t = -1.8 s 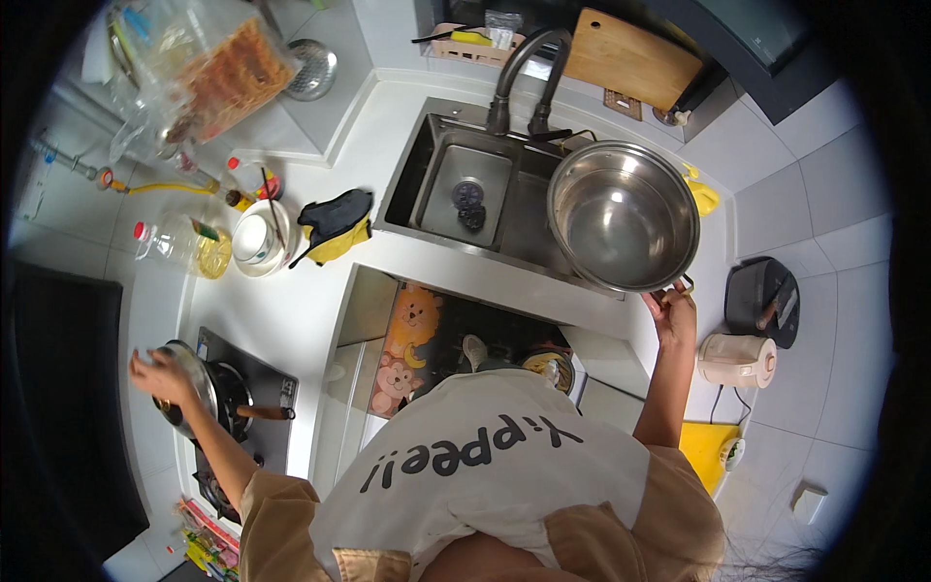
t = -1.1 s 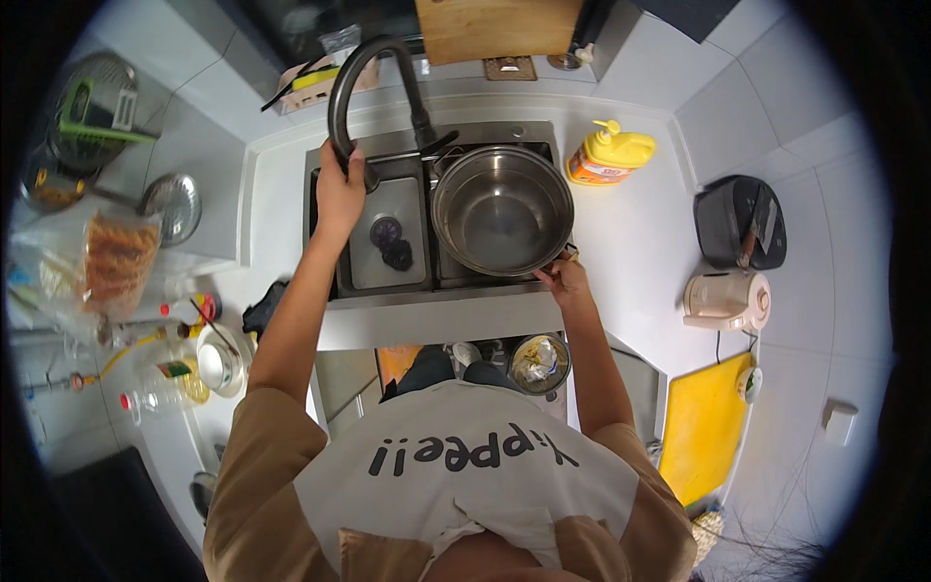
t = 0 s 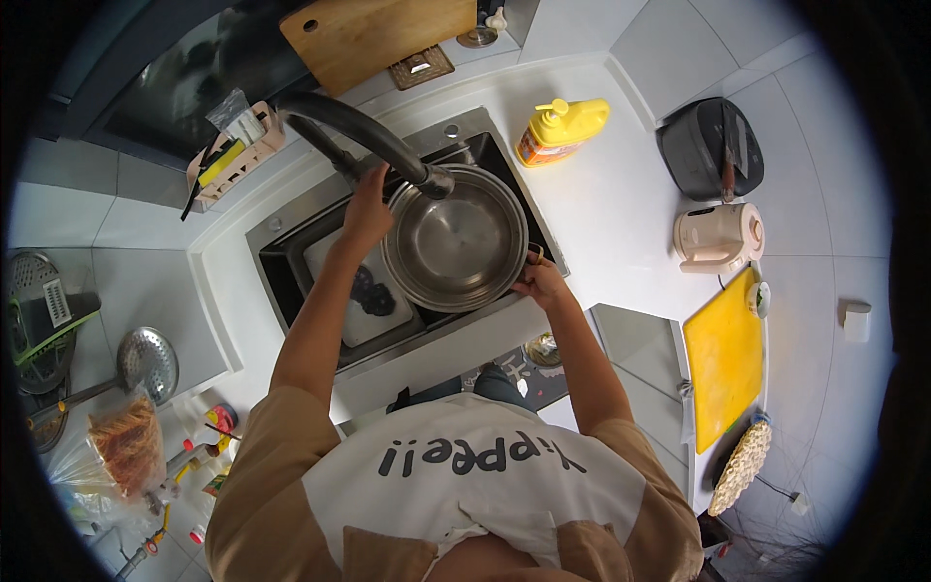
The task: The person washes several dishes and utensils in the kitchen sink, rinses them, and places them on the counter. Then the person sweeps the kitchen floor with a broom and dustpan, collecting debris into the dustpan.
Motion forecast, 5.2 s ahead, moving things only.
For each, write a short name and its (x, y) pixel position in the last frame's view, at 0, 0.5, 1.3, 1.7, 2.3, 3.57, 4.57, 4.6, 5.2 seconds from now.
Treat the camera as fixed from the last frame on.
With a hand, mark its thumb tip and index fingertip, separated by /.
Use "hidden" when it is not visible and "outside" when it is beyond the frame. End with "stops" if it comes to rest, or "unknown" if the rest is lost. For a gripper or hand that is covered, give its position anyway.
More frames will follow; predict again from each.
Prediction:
stainless steel pot: (455, 239) (466, 241) (467, 249) (497, 246) (519, 273) (454, 239) stops
left hand: (380, 198)/(389, 166) (394, 238)/(378, 231) (381, 236)/(366, 252) (411, 240)/(402, 258) (467, 279)/(480, 282) (389, 256)/(381, 271) (380, 239)/(367, 236) (380, 238)/(367, 231) (553, 365)/(563, 358)
right hand: (525, 276)/(515, 251) (542, 283)/(534, 257) (558, 286)/(551, 262) (587, 271)/(583, 255) (517, 192)/(508, 173) (535, 247)/(530, 232) (536, 302)/(537, 279) (541, 317)/(541, 296) (527, 478)/(526, 477)

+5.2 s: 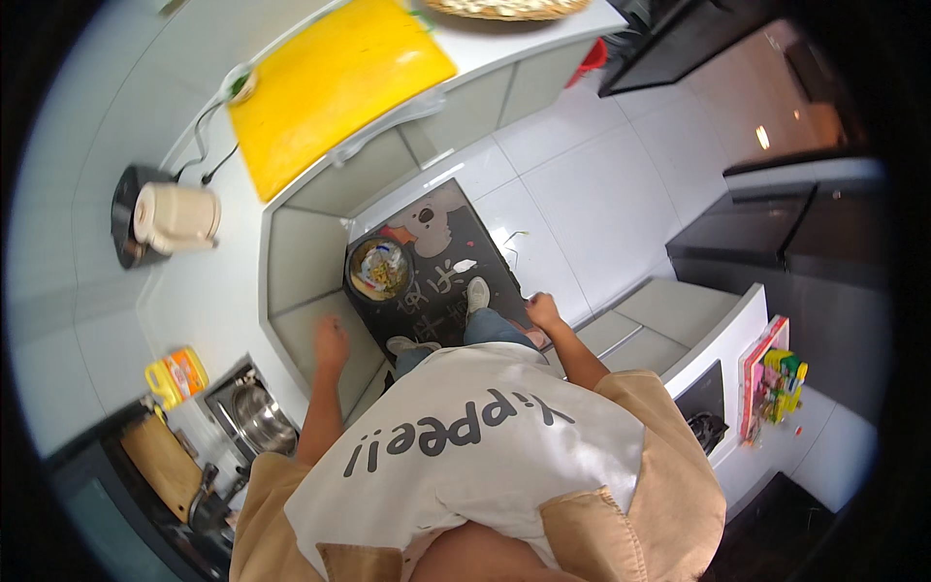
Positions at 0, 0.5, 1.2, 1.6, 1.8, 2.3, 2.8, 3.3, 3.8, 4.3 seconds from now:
left hand: (342, 331)/(337, 318) (368, 288)/(358, 289) (636, 102)/(629, 104) (623, 78)/(617, 76) (646, 70)/(638, 70) (757, 74)/(753, 74) (745, 54)/(741, 54) (763, 50)/(761, 49) (818, 98)/(815, 97) (811, 104)/(810, 102)
right hand: (526, 304)/(528, 302) (593, 314)/(589, 307) (646, 276)/(642, 274) (695, 229)/(693, 233) (766, 171)/(765, 167) (762, 172)/(759, 176) (790, 126)/(787, 126) (800, 139)/(797, 139) (812, 159)/(810, 160) (850, 196)/(850, 201)

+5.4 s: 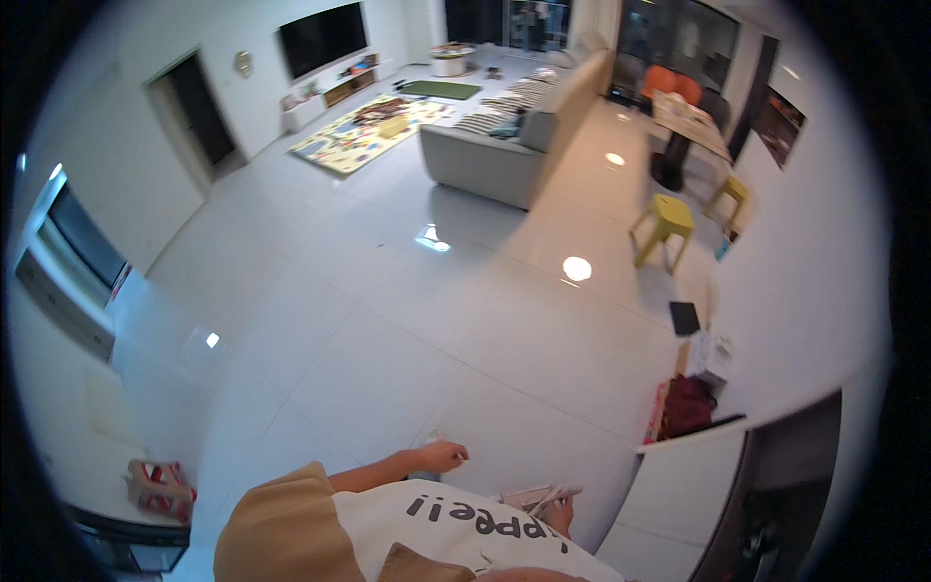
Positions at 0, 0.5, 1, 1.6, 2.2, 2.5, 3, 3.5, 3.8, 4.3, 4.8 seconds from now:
long-handled broom: (547, 502) (465, 345) (406, 259) (362, 199) (349, 201) (366, 221) (369, 208) (385, 222) (365, 216) (351, 261) (396, 369)
pink long-handled dustpan: (527, 502) (485, 358) (419, 282) (403, 236) (416, 241) (417, 239) (423, 236) (425, 236) (424, 235) (374, 229) (283, 306)
left hand: (462, 461)/(465, 458) (447, 351)/(455, 366) (393, 271)/(388, 271) (337, 205)/(339, 209) (347, 206)/(346, 207) (367, 225)/(366, 229) (367, 212)/(367, 215) (370, 225)/(370, 228) (360, 220)/(357, 223) (369, 262)/(368, 262) (407, 342)/(409, 339)
right hand: (550, 502)/(566, 490) (459, 375)/(465, 354) (405, 281)/(399, 268) (416, 204)/(411, 197) (418, 192)/(418, 185) (423, 190)/(423, 183) (430, 184)/(431, 179) (435, 185)/(434, 179) (435, 185)/(435, 179) (400, 170)/(391, 164) (288, 213)/(283, 214)

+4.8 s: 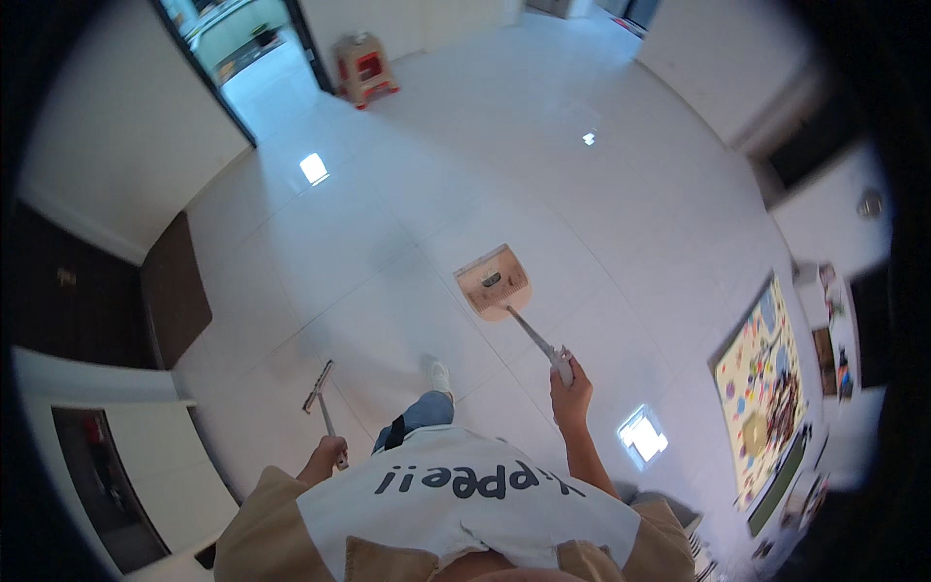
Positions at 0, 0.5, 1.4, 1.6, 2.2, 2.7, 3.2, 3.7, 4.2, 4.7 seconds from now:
long-handled broom: (327, 418) (293, 350) (246, 172) (250, 151) (249, 120) (258, 77) (261, 76) (247, 92) (202, 163) (203, 185)
pink long-handled dustpan: (493, 282) (335, 175) (265, 83) (260, 67) (251, 44) (246, 37) (249, 40) (254, 51) (254, 80) (251, 89)
left hand: (344, 443)/(344, 447) (304, 363)/(307, 362) (244, 177)/(244, 178) (252, 160)/(250, 161) (260, 115)/(261, 115) (270, 69)/(271, 69) (273, 69)/(272, 69) (254, 89)/(252, 96) (216, 155)/(217, 156) (219, 169)/(217, 182)
right hand: (555, 370)/(565, 354) (410, 185)/(414, 177) (303, 67)/(308, 64) (295, 52)/(300, 49) (278, 26)/(280, 25) (269, 15)/(274, 14) (273, 14)/(277, 14) (278, 24)/(278, 24) (281, 37)/(280, 37) (275, 36)/(274, 36)

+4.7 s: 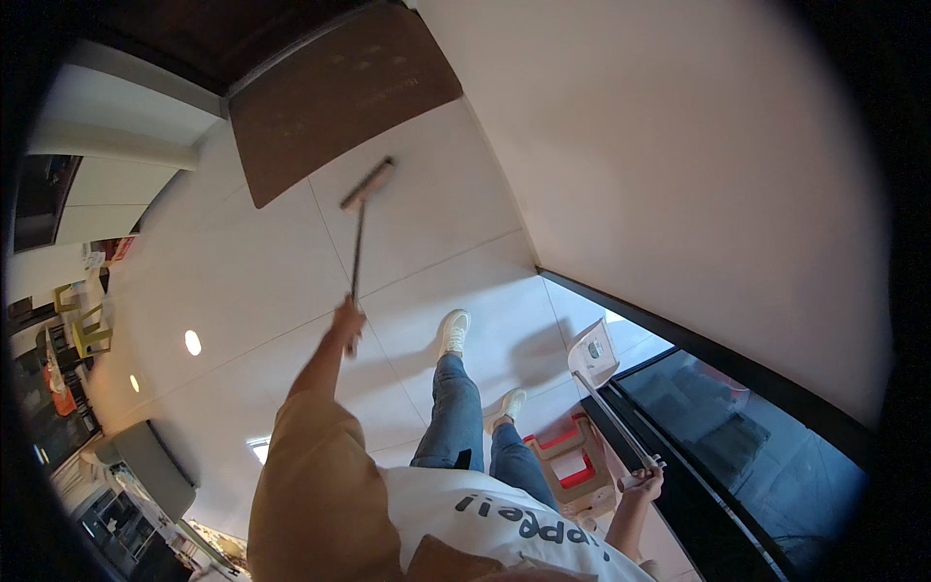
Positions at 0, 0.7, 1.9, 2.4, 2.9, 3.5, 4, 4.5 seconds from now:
long-handled broom: (358, 255) (414, 291) (613, 391) (672, 327) (733, 295) (784, 230) (792, 194) (784, 226)
pink long-handled dustpan: (592, 354) (594, 359) (725, 381) (756, 370) (778, 340) (803, 293) (806, 276) (804, 275)
left hand: (362, 316)/(351, 298) (421, 344)/(413, 334) (621, 421)/(622, 421) (656, 367)/(655, 367) (720, 327)/(717, 322) (777, 241)/(778, 240) (789, 197)/(786, 197) (786, 224)/(778, 218)
right hand: (656, 466)/(652, 471) (645, 464)/(642, 466) (715, 465)/(717, 460) (742, 437)/(744, 432) (770, 402)/(770, 398) (802, 348)/(800, 348) (809, 318)/(807, 319) (812, 312)/(809, 314)

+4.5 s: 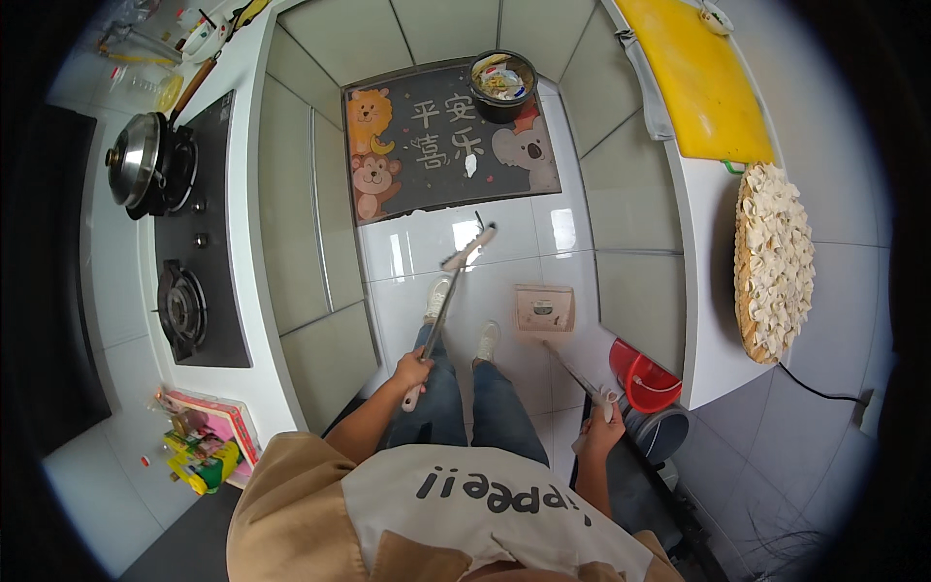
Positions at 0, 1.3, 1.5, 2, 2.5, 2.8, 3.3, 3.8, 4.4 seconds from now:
long-handled broom: (441, 313) (391, 196) (435, 224) (439, 253) (453, 330) (414, 249) (445, 311) (376, 173) (403, 155)
pink long-handled dustpan: (544, 313) (534, 304) (537, 314) (547, 343) (555, 356) (554, 353) (547, 324) (530, 288) (514, 286)
left hand: (430, 361)/(423, 348) (380, 248)/(377, 236) (410, 274)/(410, 259) (405, 309)/(408, 282) (414, 372)/(414, 353) (407, 299)/(404, 284) (417, 354)/(413, 336) (387, 215)/(379, 220) (385, 195)/(385, 189)
right hand: (596, 409)/(605, 392) (560, 431)/(569, 421) (559, 441)/(569, 431) (563, 457)/(575, 447) (565, 464)/(576, 454) (565, 462)/(576, 453) (564, 438)/(577, 428) (552, 418)/(557, 410) (517, 396)/(515, 399)

